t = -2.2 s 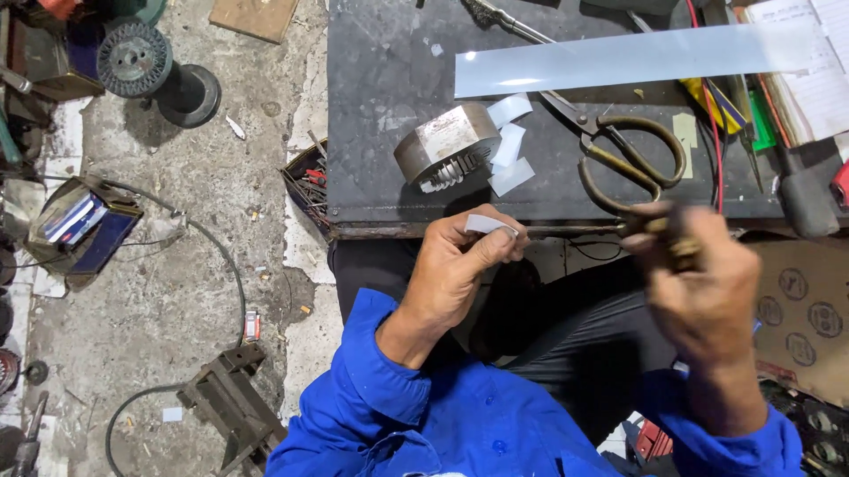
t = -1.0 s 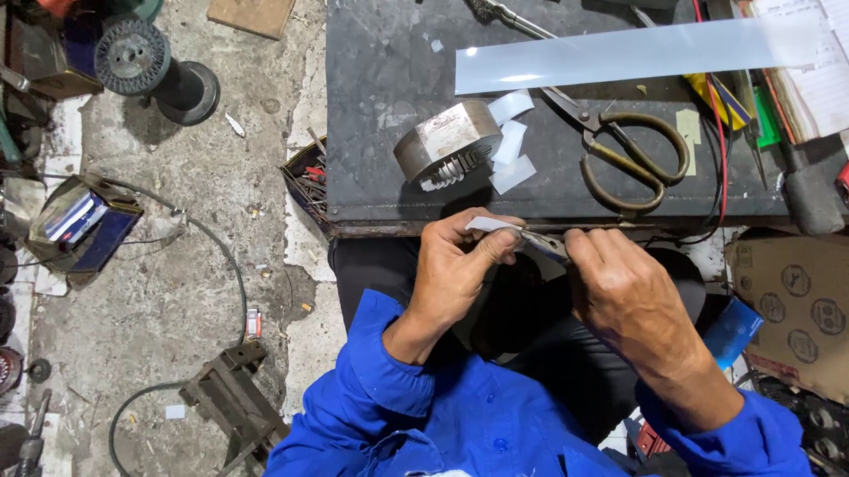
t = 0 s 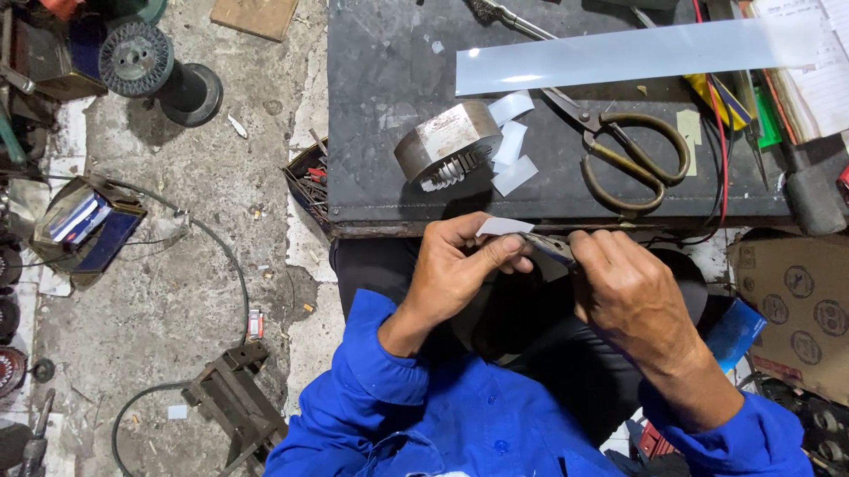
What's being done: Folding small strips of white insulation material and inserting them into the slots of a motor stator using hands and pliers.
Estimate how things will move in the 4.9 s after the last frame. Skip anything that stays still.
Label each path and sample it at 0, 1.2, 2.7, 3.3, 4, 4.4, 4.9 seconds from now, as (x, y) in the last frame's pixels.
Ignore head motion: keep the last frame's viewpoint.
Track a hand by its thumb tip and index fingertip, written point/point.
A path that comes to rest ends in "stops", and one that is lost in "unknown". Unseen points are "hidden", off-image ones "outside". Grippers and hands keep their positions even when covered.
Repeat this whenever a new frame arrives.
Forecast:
yellow-handled long-nose pliers: (560, 250) (535, 253) (542, 315) (626, 272) (612, 256) (571, 241) (564, 248)
small white insulation piece: (503, 227) (494, 217) hidden (555, 272) (501, 232) (493, 226) (493, 229)
left hand: (524, 239)/(523, 244) (517, 216)/(527, 210) (535, 300)/(524, 290) (544, 259)/(552, 257) (526, 244)/(531, 229) (515, 232)/(523, 231) (517, 236)/(515, 233)
right hand: (589, 272)/(574, 247) (529, 260)/(535, 251) (566, 279)/(536, 277) (555, 274)/(569, 250) (570, 254)/(570, 225) (606, 254)/(581, 206) (604, 262)/(586, 249)

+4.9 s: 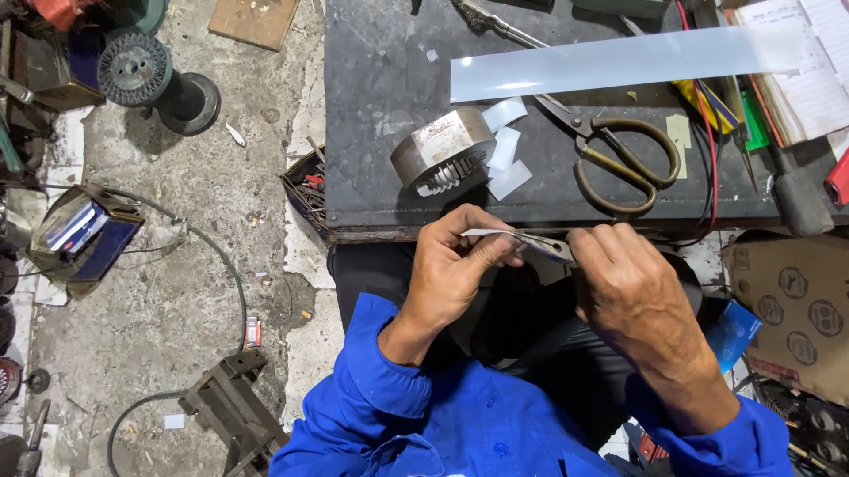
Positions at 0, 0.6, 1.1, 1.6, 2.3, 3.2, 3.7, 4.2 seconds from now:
yellow-handled long-nose pliers: (557, 249) (553, 253) (546, 258) (544, 258) (525, 253) (562, 236) (635, 134) (635, 134)
small white insulation piece: (488, 232) (492, 231) (495, 232) (493, 228) (485, 221) (467, 193) (531, 209) (524, 214)
left hand: (512, 238)/(509, 235) (509, 242)/(512, 238) (512, 242)/(510, 243) (512, 239)/(508, 239) (503, 224)/(513, 227) (482, 196)/(494, 208) (528, 218)/(527, 244) (522, 227)/(515, 254)
right hand: (597, 263)/(580, 250) (585, 268)/(568, 245) (572, 272)/(557, 260) (564, 274)/(550, 255) (525, 264)/(525, 252) (536, 236)/(551, 218) (599, 170)/(601, 142) (533, 232)/(520, 236)

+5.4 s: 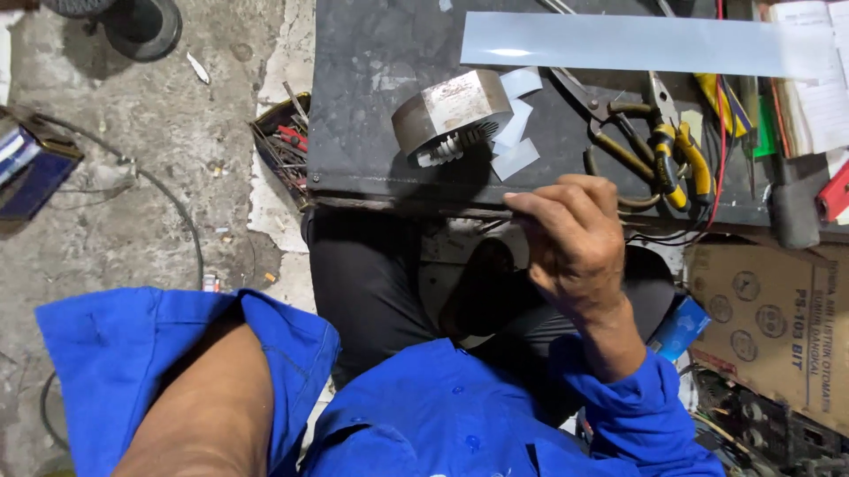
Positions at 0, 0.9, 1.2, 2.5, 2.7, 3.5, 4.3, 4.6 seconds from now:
small white insulation piece: hidden hidden hidden (525, 198) (530, 197) (507, 211) (502, 220) (501, 230)
left hand: (389, 235)/(378, 235) (383, 212)/(370, 213) (379, 215)/(364, 216) (405, 282)/(349, 289) (420, 285)/(365, 294) (496, 206)/(498, 193) (504, 245)/(500, 207) (504, 250)/(494, 217)
right hand: (517, 209)/(506, 197) (510, 216)/(492, 200) (509, 211)/(494, 201) (534, 200)/(522, 185) (541, 201)/(542, 180) (522, 213)/(530, 206) (500, 237)/(492, 227) (496, 246)/(495, 239)

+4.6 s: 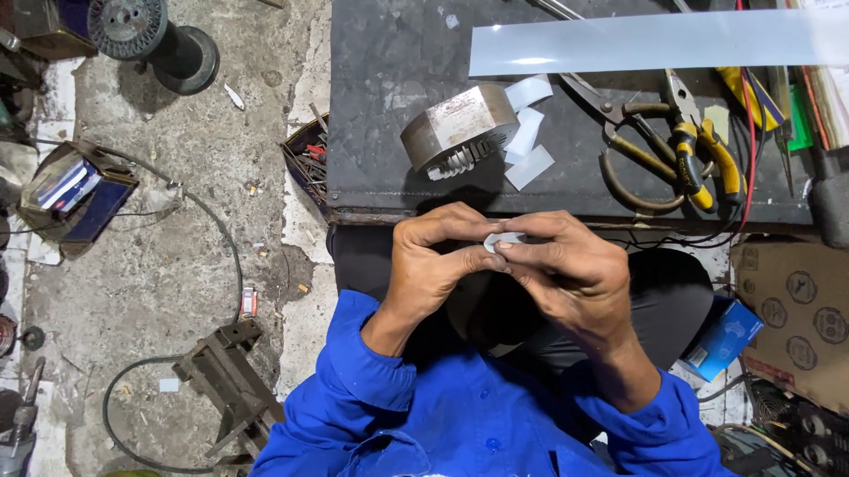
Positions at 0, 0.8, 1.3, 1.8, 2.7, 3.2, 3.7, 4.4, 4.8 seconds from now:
metal motor stator: (459, 131) (459, 131) (459, 131) (459, 131) (459, 131) (456, 114) (471, 112) (476, 116) (476, 117)
small white insulation piece: (503, 241) (491, 266) (501, 259) (504, 258) (506, 168) (479, 156) hidden hidden (490, 166)
left hand: (507, 261)/(497, 228) (507, 282)/(494, 262) (505, 265)/(494, 248) (505, 262)/(499, 249) (458, 184)/(394, 83) (441, 113)/(433, 86) (469, 113)/(449, 88) (483, 127)/(459, 93) (481, 133)/(461, 93)
right hand: (498, 257)/(496, 250) (510, 274)/(501, 276) (499, 273)/(501, 244) (503, 266)/(499, 255) (499, 199)/(516, 167) (488, 158)/(485, 153) (493, 153)/(486, 162) (494, 171)/(492, 177) (490, 184)/(493, 187)

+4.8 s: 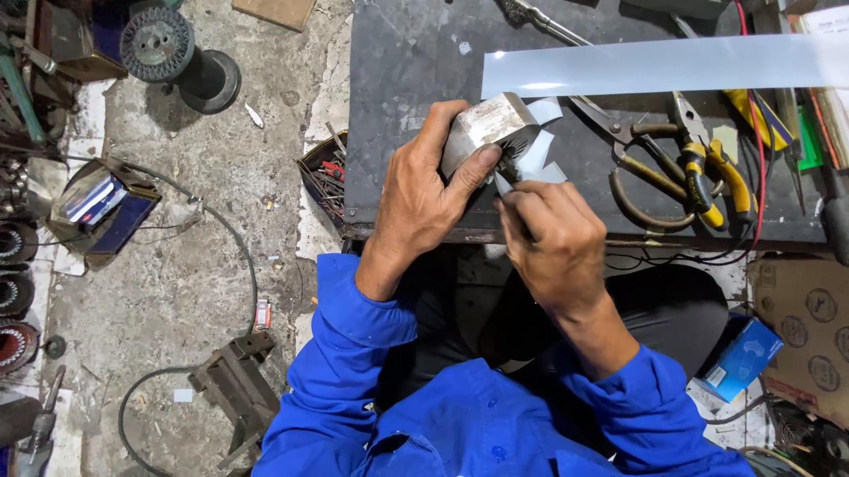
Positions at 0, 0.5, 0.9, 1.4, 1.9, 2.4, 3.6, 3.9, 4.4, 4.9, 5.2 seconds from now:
metal motor stator: (490, 136) (487, 140) (480, 145) (475, 150) stops
small white insulation piece: (545, 110) (545, 110) (545, 110) (545, 110) (545, 110) (537, 113) (580, 103) (526, 239) (547, 237) (545, 249) (545, 251)
left hand: (495, 153)/(475, 115) (485, 163)/(473, 121) (471, 166)/(465, 123) (454, 169)/(465, 118) (455, 173)/(465, 117) (439, 171)/(455, 107) (394, 173)/(385, 206) (502, 230)/(509, 200) (533, 233)/(525, 211) (540, 237)/(545, 231) (543, 240)/(548, 231)
right hand: (502, 200)/(506, 203) (500, 188)/(506, 195) (499, 179)/(516, 188) (498, 180)/(495, 193) (558, 178)/(567, 147) (524, 170)/(535, 125) (592, 107)/(601, 96) (544, 237)/(534, 244) (551, 232)/(553, 227) (558, 244)/(547, 242) (549, 252)/(546, 244)

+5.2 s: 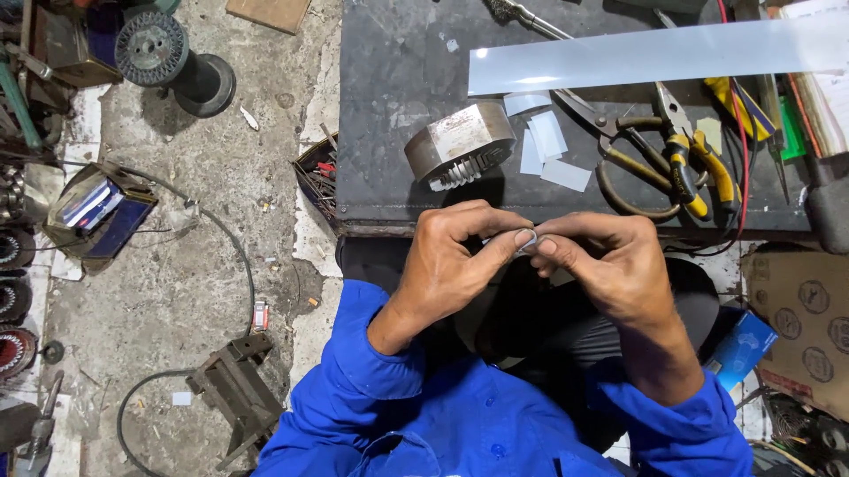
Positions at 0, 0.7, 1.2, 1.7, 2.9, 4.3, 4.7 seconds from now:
small white insulation piece: (528, 241) (524, 239) (532, 245) (536, 240) (533, 270) (537, 246) (537, 253)
left hand: (529, 231)/(534, 222) (526, 218)/(530, 213) (533, 224)/(535, 222) (536, 233)/(536, 225) (534, 273)/(531, 263) (527, 240)/(534, 233) (531, 243)/(539, 239)
right hand: (537, 244)/(534, 236) (535, 238)/(530, 233) (545, 235)/(540, 233) (542, 238)/(540, 235) (532, 266)/(531, 272) (549, 246)/(533, 245) (544, 259)/(536, 250)

